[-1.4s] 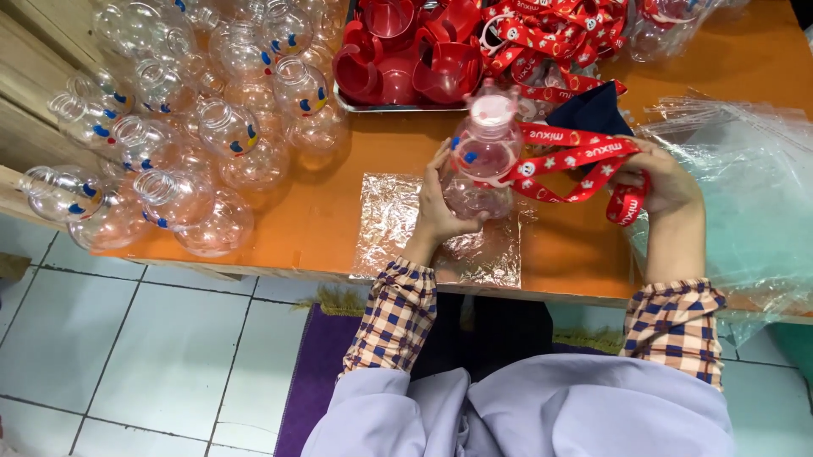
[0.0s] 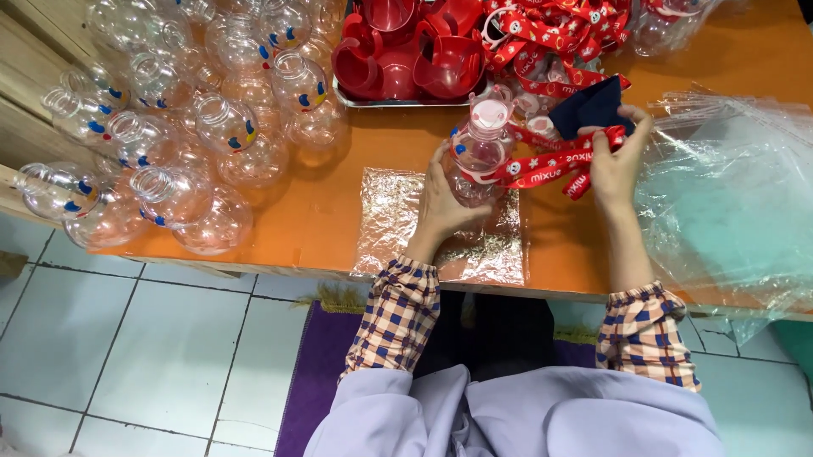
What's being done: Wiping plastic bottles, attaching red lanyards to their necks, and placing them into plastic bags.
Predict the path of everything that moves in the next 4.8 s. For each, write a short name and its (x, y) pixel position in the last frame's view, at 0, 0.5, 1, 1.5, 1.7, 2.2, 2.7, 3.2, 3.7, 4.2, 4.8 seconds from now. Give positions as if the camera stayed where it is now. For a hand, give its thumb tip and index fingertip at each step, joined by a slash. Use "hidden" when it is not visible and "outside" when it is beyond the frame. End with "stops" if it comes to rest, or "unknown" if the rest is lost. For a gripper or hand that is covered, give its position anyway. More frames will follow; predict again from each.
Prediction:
left hand: (493, 211)/(447, 147) (492, 213)/(449, 149) (492, 214)/(450, 149) (494, 212)/(450, 147) (492, 212)/(451, 148) (504, 225)/(443, 139) (506, 212)/(442, 140) (504, 213)/(442, 142) (500, 203)/(440, 140) stops
right hand: (600, 134)/(623, 107) (515, 187)/(526, 153) (553, 184)/(546, 157) (587, 168)/(590, 153) (590, 169)/(590, 164) (553, 147)/(539, 169) (510, 183)/(511, 191) (506, 190)/(504, 186) (543, 147)/(538, 148) (522, 183)/(515, 171) (525, 153)/(516, 140)

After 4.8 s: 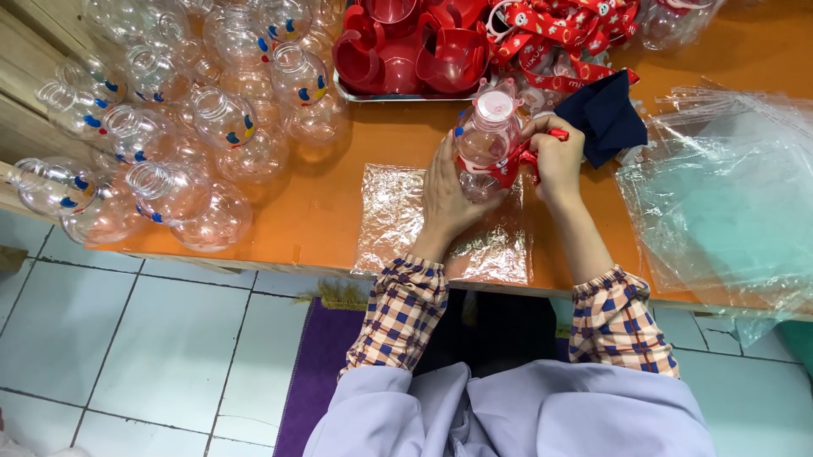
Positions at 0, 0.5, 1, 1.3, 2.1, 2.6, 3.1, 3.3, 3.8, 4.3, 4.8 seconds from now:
clear plastic bottle with red lanyard: (486, 151) (498, 153) (498, 152) (503, 154) (539, 180) (549, 183) stops
clear plastic bag: (442, 223) (442, 223) (442, 223) (442, 223) (442, 223) (434, 220) (416, 191) (415, 190) (414, 190) (421, 188) (426, 188)
left hand: (507, 198)/(450, 135) (500, 191)/(475, 140) (498, 185)/(472, 141) (496, 188)/(481, 144) (467, 172)/(466, 168) (492, 247)/(462, 208) (480, 212)/(477, 182) (480, 212)/(478, 192) (471, 192)/(471, 188) (465, 188)/(468, 181) (479, 197)/(481, 189)
right hand: (532, 148)/(523, 134) (554, 128)/(547, 130) (521, 131)/(551, 105) (510, 130)/(539, 114) (603, 165)/(581, 159) (614, 166)/(587, 161) (611, 169)/(584, 164) (608, 168)/(581, 163) (620, 168)/(587, 163) stops

